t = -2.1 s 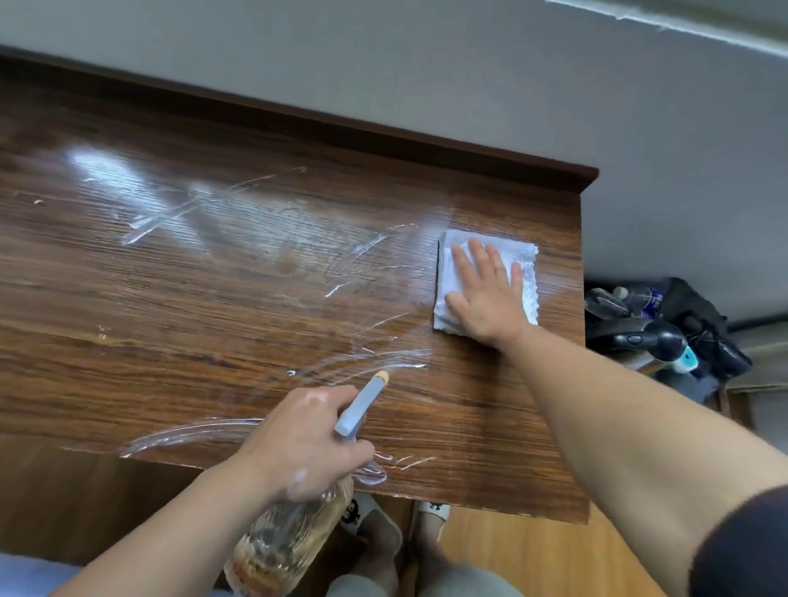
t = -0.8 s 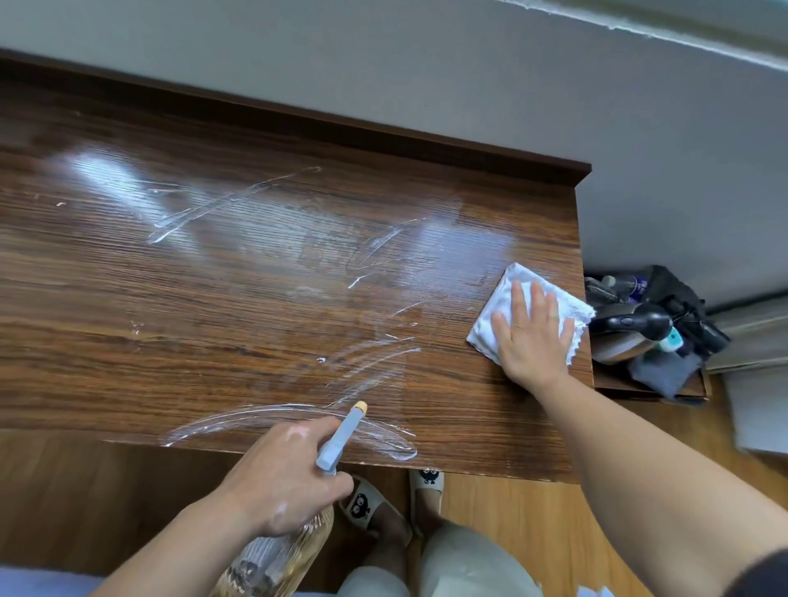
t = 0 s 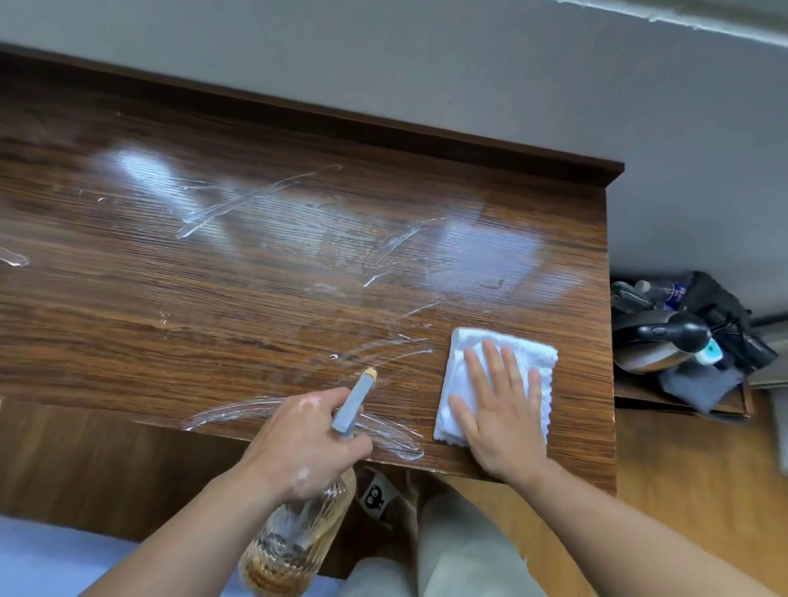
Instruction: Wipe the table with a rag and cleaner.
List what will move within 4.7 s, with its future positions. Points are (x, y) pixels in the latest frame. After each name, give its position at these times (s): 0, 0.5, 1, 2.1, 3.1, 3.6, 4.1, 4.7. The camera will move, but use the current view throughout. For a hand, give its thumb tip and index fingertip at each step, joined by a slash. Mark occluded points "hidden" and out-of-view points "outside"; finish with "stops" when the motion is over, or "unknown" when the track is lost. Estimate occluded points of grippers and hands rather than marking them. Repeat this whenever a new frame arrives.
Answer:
white folded rag: (496, 389) (482, 256) (478, 378) (515, 206) (452, 246) (411, 292) (437, 346) (444, 242)
clear ribbed spray bottle: (305, 507) (284, 520) (308, 488) (350, 376) (286, 383) (284, 387) (284, 398) (294, 391)
left hand: (368, 430)/(356, 418) (340, 439)/(317, 436) (361, 407)/(349, 390) (384, 317)/(372, 311) (335, 326)/(320, 319) (332, 332)/(323, 319) (335, 330)/(323, 318) (347, 329)/(340, 308)
right hand: (457, 398)/(470, 356) (442, 259)/(457, 228) (462, 408)/(436, 371) (481, 205)/(491, 176) (420, 263)/(415, 229) (374, 321)/(367, 285) (427, 310)/(415, 270) (462, 225)/(462, 219)

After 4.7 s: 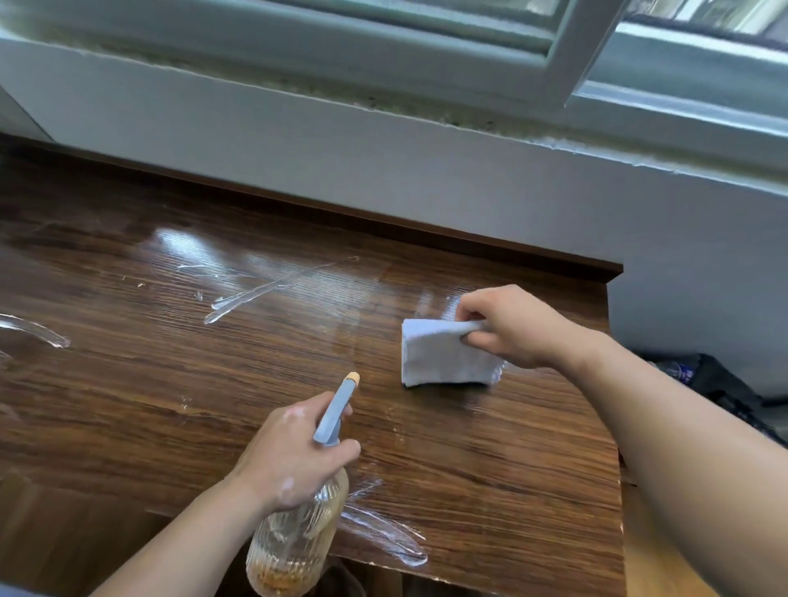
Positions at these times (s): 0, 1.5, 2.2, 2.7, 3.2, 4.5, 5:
white folded rag: (451, 352) (526, 435) (401, 439) (558, 530) (524, 538) (401, 495) (451, 512)
clear ribbed spray bottle: (303, 507) (288, 551) outside outside outside outside outside
left hand: (357, 443)/(351, 418) (347, 499)/(334, 483) (275, 570)/(279, 543) outside outside outside outside
right hand: (467, 336)/(467, 333) (489, 438)/(510, 405) (360, 459)/(377, 406) (516, 529)/(547, 482) (482, 552)/(503, 496) (363, 526)/(371, 462) (408, 533)/(427, 476)

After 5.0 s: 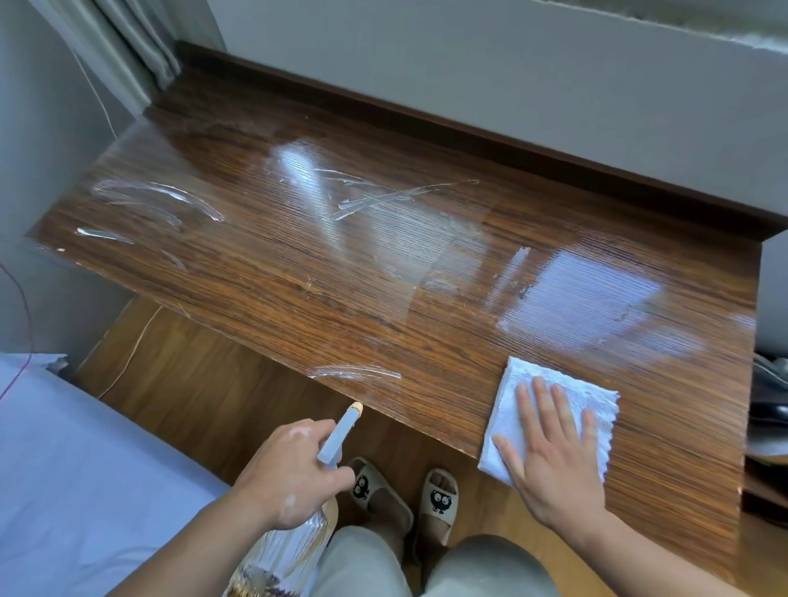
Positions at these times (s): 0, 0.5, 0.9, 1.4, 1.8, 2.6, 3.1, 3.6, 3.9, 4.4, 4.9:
white folded rag: (549, 426) (432, 394) (312, 325) (400, 315) (484, 304) (534, 224) (533, 222) (437, 264) (462, 265) (483, 191) (468, 202)
clear ribbed spray bottle: (291, 535) (238, 509) (181, 432) (171, 378) (229, 315) (375, 212) (372, 205) (318, 208) (303, 206) (285, 221) (242, 229)
left hand: (349, 471)/(333, 465) (295, 443)/(280, 442) (232, 381)/(235, 361) (226, 333)/(232, 317) (281, 280)/(287, 271) (408, 191)/(415, 193) (418, 189)/(412, 188) (355, 197)/(366, 187) (339, 194)/(350, 185) (332, 206)/(328, 205) (284, 215)/(284, 218)
right hand: (503, 433)/(525, 393) (390, 409)/(409, 364) (271, 333)/(293, 294) (363, 323)/(389, 286) (446, 296)/(485, 278) (498, 213)/(533, 195) (497, 209)/(534, 191) (399, 278)/(407, 236) (424, 280)/(433, 240) (448, 177)/(477, 161) (432, 191)/(462, 172)

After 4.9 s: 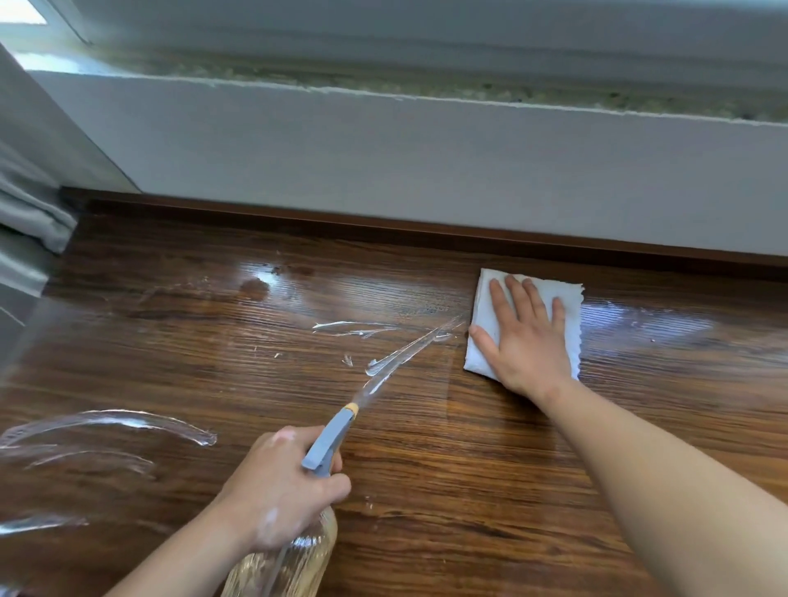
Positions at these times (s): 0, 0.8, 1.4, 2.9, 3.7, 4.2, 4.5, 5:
white folded rag: (524, 327) (508, 307) (457, 483) (423, 337) (380, 462) (337, 530) (321, 450) (310, 293)
clear ribbed spray bottle: (288, 542) (272, 498) (270, 526) (230, 542) (199, 585) outside outside (47, 591)
left hand: (340, 484)/(332, 473) (313, 434)/(306, 429) (310, 465)/(310, 440) (266, 480)/(274, 447) (243, 516)/(250, 480) (143, 592)/(163, 544) (108, 579)/(120, 537) (90, 523)/(116, 483)
right hand: (477, 324)/(497, 283) (462, 304)/(481, 267) (421, 534)/(398, 470) (380, 356)/(382, 311) (332, 494)/(331, 431) (277, 527)/(319, 471) (268, 443)/(310, 397) (259, 283)/(295, 250)

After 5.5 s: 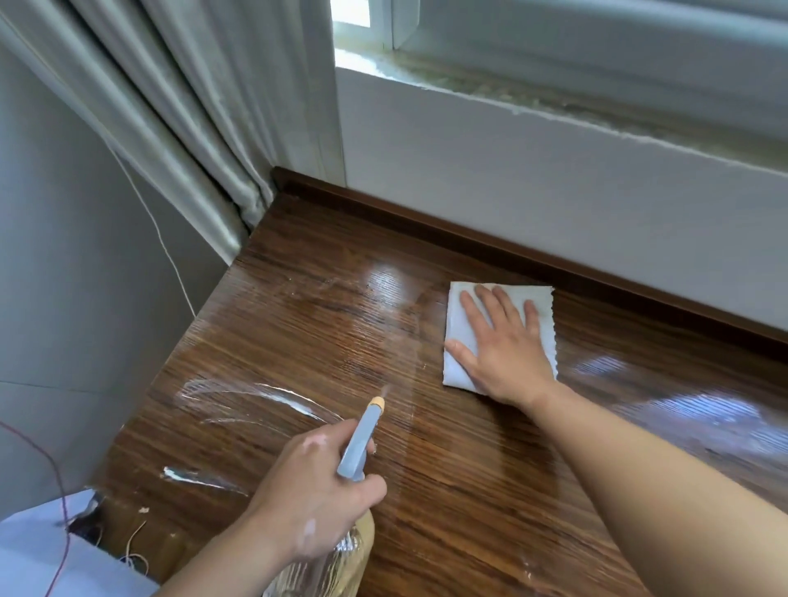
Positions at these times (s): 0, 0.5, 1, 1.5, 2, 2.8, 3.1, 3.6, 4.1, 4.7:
white folded rag: (500, 340) (522, 407) (434, 301) (449, 454) (450, 511) (354, 346) (326, 359) (378, 533) (446, 350) (377, 495)
clear ribbed spray bottle: (326, 542) (328, 497) (272, 530) (254, 592) outside outside outside outside outside outside
left hand: (373, 478)/(367, 456) (369, 450)/(364, 431) (307, 489)/(311, 460) (287, 542)/(287, 520) (274, 564)/(277, 537) (180, 559)/(182, 532) (186, 570)/(190, 534) (206, 562)/(215, 528) outside/(222, 585) outside/(134, 585)
right hand: (452, 337)/(467, 292) (471, 404)/(492, 359) (388, 306)/(396, 266) (397, 465)/(409, 410) (400, 507)/(425, 449) (304, 338)/(337, 298) (279, 375)/(284, 328) (334, 569)/(325, 500) (401, 342)/(425, 306) (329, 503)/(353, 443)

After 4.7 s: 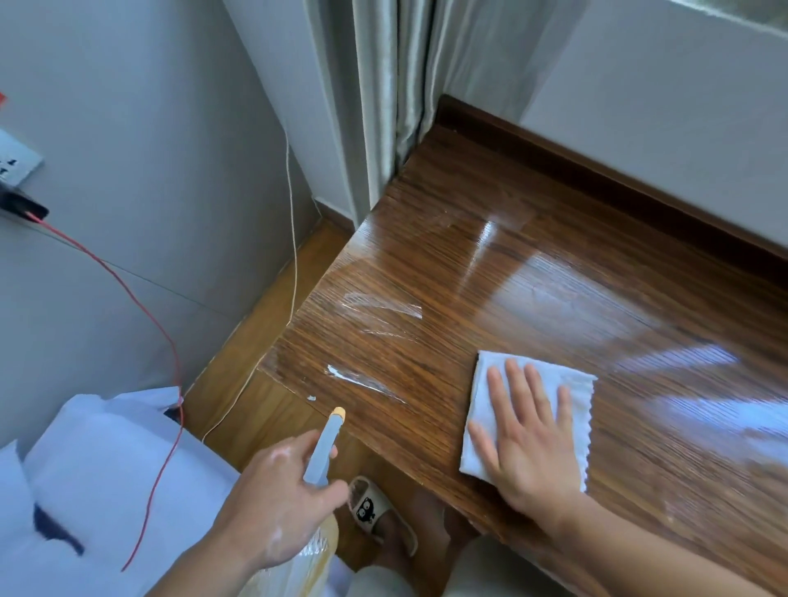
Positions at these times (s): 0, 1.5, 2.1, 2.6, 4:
white folded rag: (528, 423) (423, 418) (458, 233) (341, 309) (665, 524)
clear ribbed spray bottle: (295, 542) (258, 504) (266, 479) (203, 509) (520, 508)
left hand: (349, 471)/(340, 452) (302, 434)/(299, 411) (304, 408)/(300, 393) (236, 440)/(239, 422) (568, 440)/(575, 407)
right hand: (479, 423)/(499, 376) (391, 451)/(370, 400) (417, 224)/(439, 193) (296, 310)/(317, 269) (666, 521)/(685, 466)

